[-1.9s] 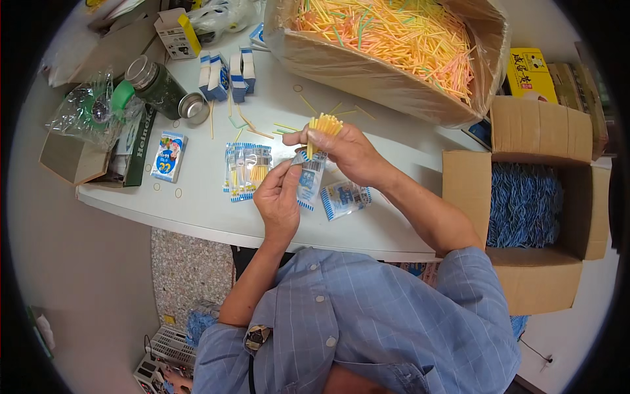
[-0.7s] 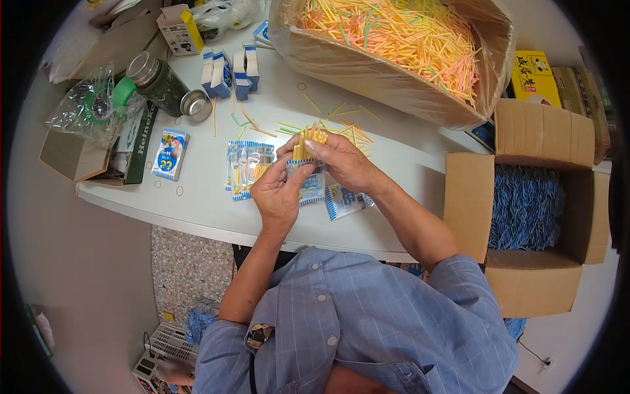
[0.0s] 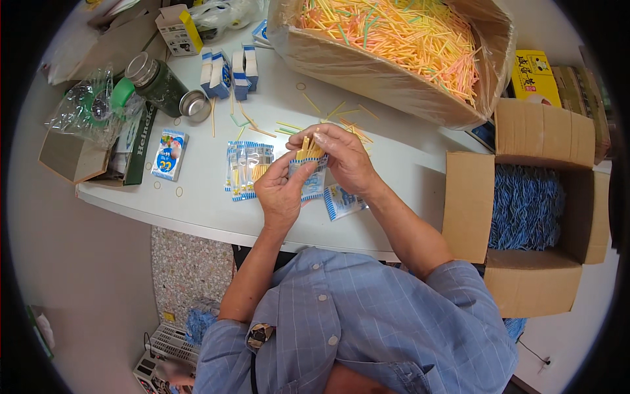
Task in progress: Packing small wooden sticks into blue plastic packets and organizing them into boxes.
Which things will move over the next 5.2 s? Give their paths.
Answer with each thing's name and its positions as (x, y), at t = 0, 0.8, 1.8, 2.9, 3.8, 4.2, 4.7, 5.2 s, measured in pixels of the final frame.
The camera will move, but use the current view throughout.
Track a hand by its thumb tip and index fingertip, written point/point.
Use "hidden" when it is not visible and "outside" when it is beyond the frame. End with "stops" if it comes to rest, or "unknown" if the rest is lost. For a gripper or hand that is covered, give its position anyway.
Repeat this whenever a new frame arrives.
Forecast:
blue and clear plastic packet: (309, 179) (301, 179) (271, 169) stops
blue and clear plastic packet: (344, 202) (344, 202) (344, 202) (360, 194) (317, 169) (269, 145) (337, 119) (239, 135)
bundle of green and yellow sticks: hidden hidden hidden hidden hidden outside (321, 176) (304, 145)
left hand: (311, 166)/(298, 148) (299, 168)/(288, 152) (273, 172)/(257, 157) (338, 192)/(342, 182) (316, 175)/(318, 169) (275, 151)/(276, 142) (330, 118)/(333, 122) (237, 136)/(240, 128)
right hand: (320, 135)/(300, 138) (321, 170)/(315, 162) (376, 167)/(379, 166) (464, 163)/(467, 154) outside outside (309, 151)/(302, 171) (298, 152)/(295, 141)

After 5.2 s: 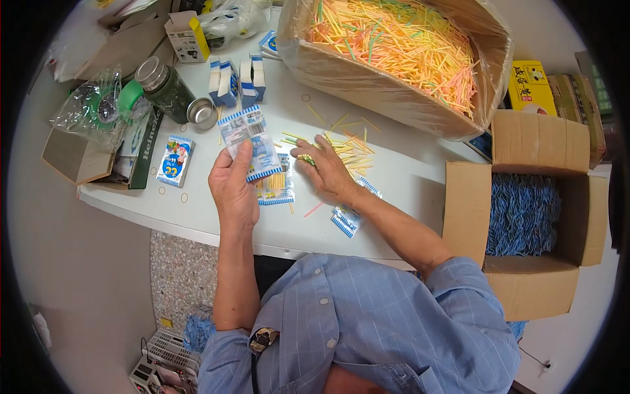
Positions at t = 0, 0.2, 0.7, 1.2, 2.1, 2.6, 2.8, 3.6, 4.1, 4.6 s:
blue and clear plastic packet: (250, 144) (266, 145) (308, 182) (312, 187) (302, 187) (278, 178) (272, 179) stops
bundle of green and yellow sticks: (309, 156) (322, 148) (350, 127) (338, 144) (304, 178) hidden hidden hidden hidden hidden
left hand: (247, 144)/(249, 137) (265, 140)/(270, 138) (302, 178)/(305, 180) (308, 182)/(313, 182) (306, 185)/(300, 172) (279, 181)/(262, 166) (274, 185)/(256, 165) (279, 181)/(269, 165) (276, 182)/(266, 170) (288, 126)/(297, 126)
right hand: (304, 162)/(300, 151) (312, 152)/(305, 147) (352, 116)/(337, 116) (335, 142)/(321, 140) (318, 184)/(313, 176) (300, 173)/(301, 160) (328, 130)/(327, 120) outside outside outside

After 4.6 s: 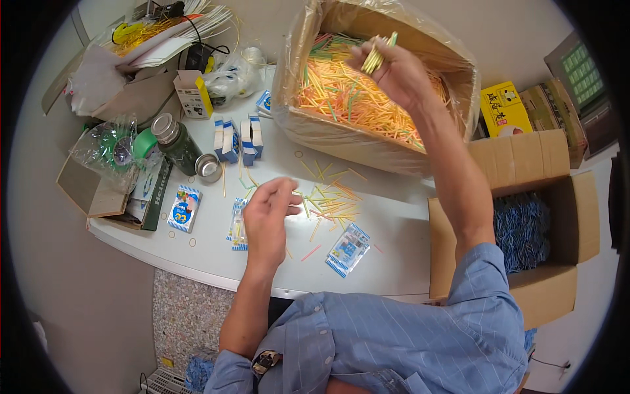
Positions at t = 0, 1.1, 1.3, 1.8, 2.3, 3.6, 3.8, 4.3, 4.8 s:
blue and clear plastic packet: (348, 249) (354, 247) (354, 251) (342, 238) (330, 243) (334, 247) (331, 251) (295, 229) (283, 227)
bundle of yellow and green sticks: (378, 54) (399, 208) (389, 209) (385, 212) (377, 209) (335, 237) (331, 243) hidden hidden
left hand: (282, 182)/(290, 181) (353, 249)/(339, 233) (351, 247)/(341, 242) (338, 238)/(340, 233) (328, 243)/(329, 246) (332, 246)/(329, 232) (328, 246)/(326, 232) (300, 232)/(289, 218) (310, 233)/(303, 226)
right hand: (377, 40)/(367, 42) (394, 206)/(394, 201) (386, 208)/(384, 206) (394, 203)/(388, 200) (385, 198)/(379, 195) (346, 232)/(332, 212) (340, 248)/(327, 221) (321, 232)/(321, 227) (368, 67)/(367, 63)

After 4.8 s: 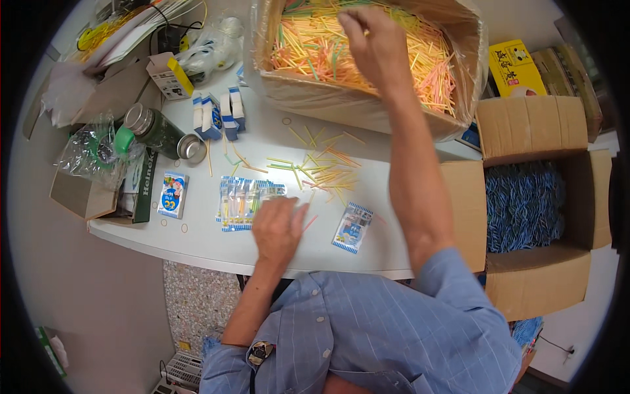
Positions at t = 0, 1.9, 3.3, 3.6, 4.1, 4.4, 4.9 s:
blue and clear plastic packet: (352, 228) (352, 228) (354, 223) (353, 215) (312, 207) (309, 212) (332, 215)
bundle of orange and yellow sticks: hidden (387, 50) (389, 64) (392, 65) (370, 138) (383, 161) (382, 168)
left hand: (303, 209)/(294, 201) (354, 220)/(337, 209) (338, 209)/(334, 204) (336, 207)/(337, 205) (293, 196)/(301, 190) (293, 200)/(299, 194) (315, 202)/(320, 206)
right hand: (347, 18)/(348, 14) (388, 19)/(372, 25) (388, 44)/(378, 51) (393, 45)/(381, 53) (364, 136)/(353, 134) (379, 160)/(374, 157) (382, 159)/(374, 157)

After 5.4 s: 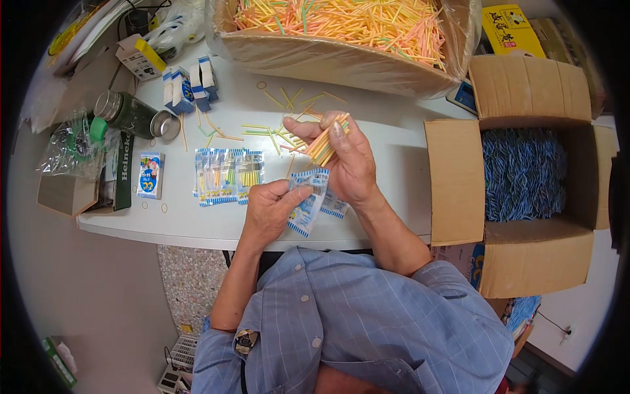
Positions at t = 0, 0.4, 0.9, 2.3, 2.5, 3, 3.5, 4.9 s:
blue and clear plastic packet: (307, 201) (309, 201) (302, 196) (260, 177) (255, 181) hidden hidden hidden
bundle of orange and yellow sticks: (329, 140) (319, 156) (307, 161) hidden hidden hidden hidden hidden
stack of filled blue packets: (228, 175) (228, 175) (228, 175) (231, 174) (234, 176) (222, 189) (227, 185) (226, 176)
left hand: (306, 190)/(309, 189) (308, 191)/(311, 189) (306, 187)/(306, 178) (242, 176)/(186, 169) (251, 177)/(204, 166) (245, 195)/(215, 177) (254, 196)/(207, 168) (245, 182)/(211, 157)
right hand: (339, 124)/(321, 125) (325, 142)/(312, 144) (300, 167)/(284, 159) (280, 177)/(275, 178) (267, 179)/(264, 174) (255, 181)/(249, 154) (256, 194)/(231, 164) (238, 196)/(225, 160)

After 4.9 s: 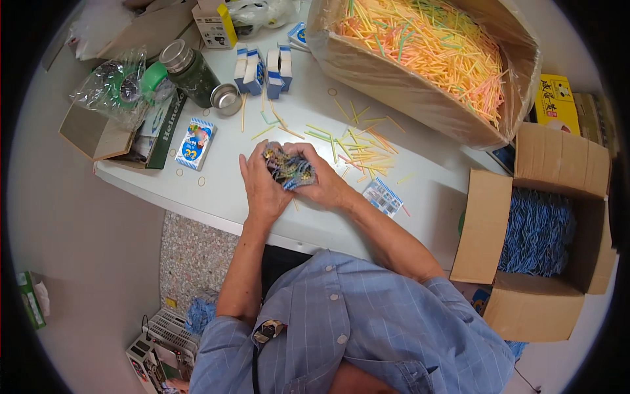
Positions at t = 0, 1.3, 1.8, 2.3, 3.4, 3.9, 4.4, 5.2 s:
stack of filled blue packets: (288, 167) (574, 214) (581, 215) (573, 211) (572, 204) (569, 208) hidden hidden
left hand: (293, 177)/(269, 144) (463, 211)/(488, 161) (427, 212)/(440, 189) (409, 215)/(417, 198) (405, 215)/(414, 199) (400, 220)/(408, 204) (314, 177)/(313, 162) (286, 194)/(278, 181)
right hand: (288, 189)/(286, 151) (551, 221)/(573, 201) (578, 226)/(583, 211) (573, 217)/(576, 206) (576, 211)/(575, 208) (574, 214)/(573, 214) (596, 191)/(599, 190) (406, 220)/(413, 210)

